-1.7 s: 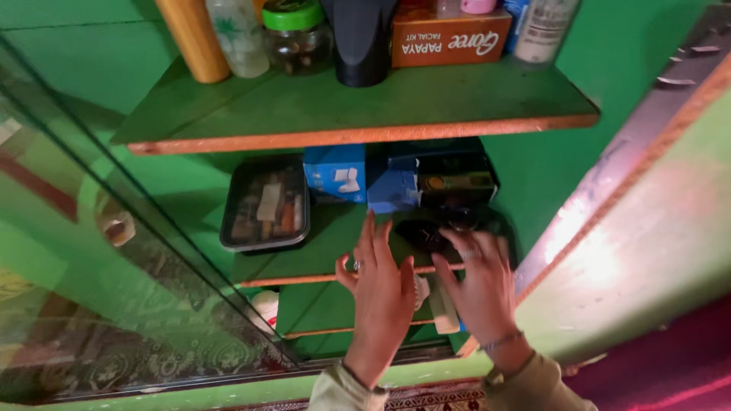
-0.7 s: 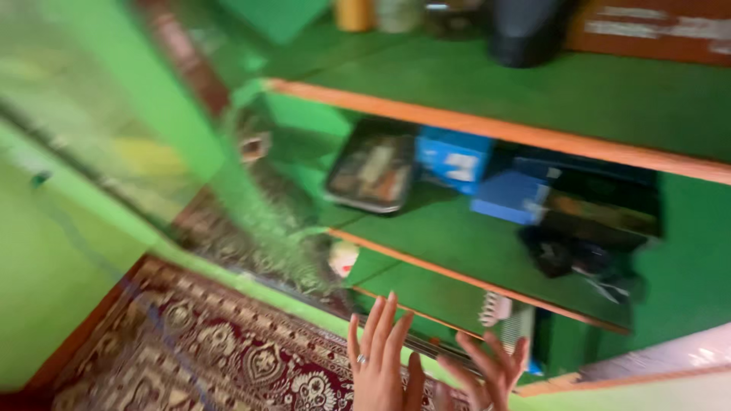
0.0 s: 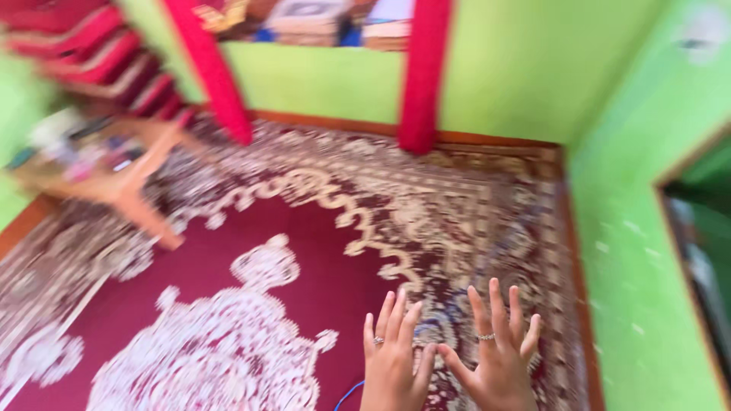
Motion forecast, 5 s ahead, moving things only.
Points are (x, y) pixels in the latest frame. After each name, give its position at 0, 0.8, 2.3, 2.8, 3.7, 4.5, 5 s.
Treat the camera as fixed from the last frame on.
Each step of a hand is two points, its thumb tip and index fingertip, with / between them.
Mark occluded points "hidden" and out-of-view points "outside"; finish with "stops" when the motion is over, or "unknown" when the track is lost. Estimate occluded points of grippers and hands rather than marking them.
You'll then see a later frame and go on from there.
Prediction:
black and cream floral cloth: hidden (94, 146) (94, 146) (94, 146) (94, 146) (98, 142) (113, 153)
left hand: (432, 346)/(414, 303) (207, 279)/(161, 251) outside outside outside (59, 148)/(64, 141) (78, 161)/(84, 157)
right hand: (437, 349)/(475, 290) (206, 274)/(193, 226) outside outside (16, 124)/(30, 118) (87, 141)/(101, 132) (106, 146)/(112, 148)

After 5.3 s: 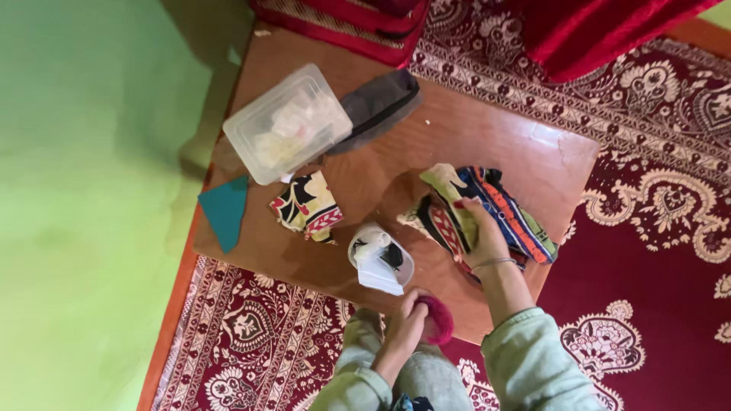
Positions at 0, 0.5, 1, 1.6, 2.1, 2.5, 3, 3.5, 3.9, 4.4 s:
pink round scalp brush: (434, 320) (395, 369) outside outside outside outside outside outside outside outside
black and cream floral cloth: (445, 212) (438, 255) outside outside outside outside outside outside outside outside
left hand: (425, 308)/(433, 301) (394, 306)/(431, 300) outside outside outside outside outside outside outside outside
right hand: (468, 201)/(461, 202) (467, 342)/(461, 271) outside outside outside outside outside outside outside outside

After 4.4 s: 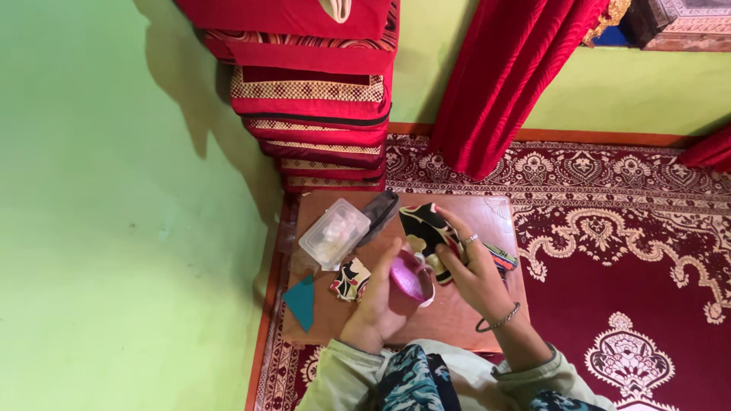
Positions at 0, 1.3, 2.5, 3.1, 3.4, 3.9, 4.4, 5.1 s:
pink round scalp brush: (410, 277) (430, 229) (444, 252) (430, 257) (423, 247) (424, 234) (421, 228) hidden
black and cream floral cloth: (429, 236) (473, 256) (488, 231) (461, 240) (470, 238) (465, 270) (452, 264) (462, 235)
left hand: (391, 243)/(413, 250) (403, 221)/(421, 205) (424, 223)/(451, 215) (417, 227)/(437, 223) (398, 226)/(421, 218) (398, 224)/(418, 210) (384, 222)/(412, 205) (422, 227)/(440, 210)
right hand: (441, 251)/(440, 212) (475, 261)/(467, 237) (501, 244)/(485, 227) (475, 259)/(455, 247) (478, 249)/(461, 232) (479, 283)/(460, 266) (470, 284)/(450, 262) (465, 260)/(465, 226)

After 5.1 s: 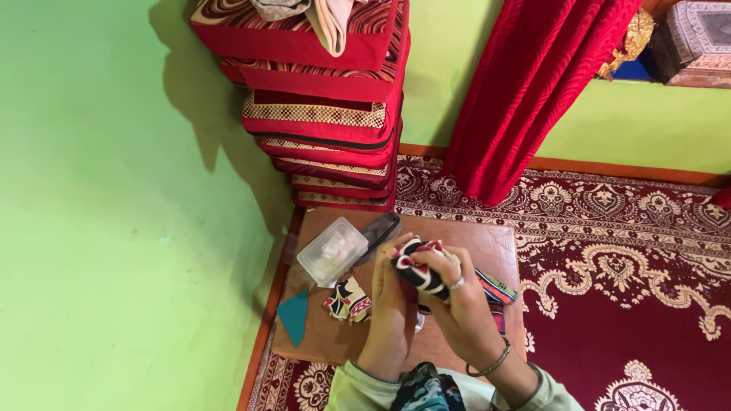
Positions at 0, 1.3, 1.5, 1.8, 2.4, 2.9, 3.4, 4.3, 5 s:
pink round scalp brush: hidden (385, 271) (383, 264) (383, 265) (384, 267) (416, 297) (430, 286) (416, 260) (413, 277)
black and cream floral cloth: (420, 265) (428, 275) (416, 301) (411, 270) (428, 272) (432, 261) (466, 249) (411, 290) (439, 252)
left hand: (387, 253)/(408, 239) (356, 251)/(382, 239) (350, 249)/(378, 237) (389, 262)/(397, 250) (355, 250)/(380, 237) (366, 257)/(406, 246) (401, 266)/(422, 260) (379, 258)/(425, 254) (385, 262)/(418, 250)
right hand: (423, 291)/(421, 257) (445, 293)/(426, 271) (442, 319)/(413, 302) (424, 296)/(411, 260) (445, 295)/(426, 268) (450, 280)/(433, 256) (482, 258)/(472, 233) (420, 314)/(407, 289) (444, 274)/(438, 247)

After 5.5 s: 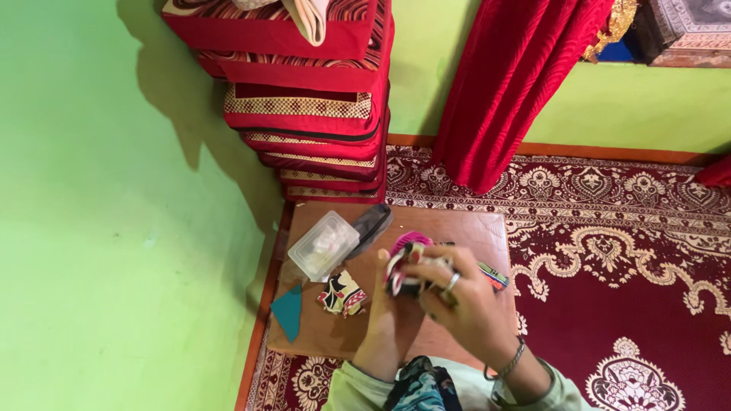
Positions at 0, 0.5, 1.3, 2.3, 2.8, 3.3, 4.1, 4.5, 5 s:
pink round scalp brush: (411, 249) (406, 248) (426, 287) (401, 252) (390, 263) (398, 268) (395, 249) (401, 265) (391, 278)
black and cream floral cloth: (411, 272) (408, 281) (454, 252) (402, 288) (443, 268) (429, 257) (417, 285) (438, 272) (433, 277)
left hand: (375, 254)/(419, 241) (367, 250)/(415, 241) (402, 267)/(419, 252) (369, 251)/(403, 232) (352, 244)/(394, 233) (375, 248)/(406, 241) (391, 251)/(391, 231) (403, 257)/(390, 239) (362, 265)/(389, 258)
right hand: (423, 295)/(410, 270) (417, 303)/(402, 280) (449, 288)/(449, 247) (419, 310)/(397, 285) (459, 284)/(440, 258) (442, 278)/(422, 257) (418, 296)/(408, 275) (436, 270)/(433, 255) (442, 286)/(449, 262)

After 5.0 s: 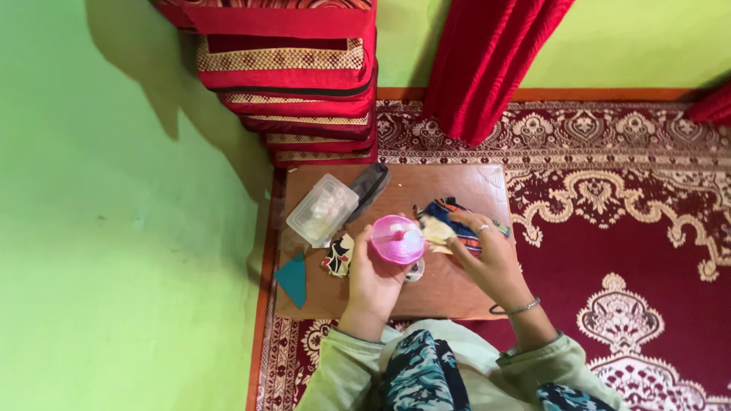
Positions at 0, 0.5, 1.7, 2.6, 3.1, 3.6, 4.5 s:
pink round scalp brush: (397, 239) (453, 261) outside outside outside outside hidden
left hand: (366, 228)/(393, 218) (423, 239)/(450, 236) outside outside outside outside outside
right hand: (450, 241)/(455, 216) (450, 297)/(476, 248) outside outside outside outside unknown

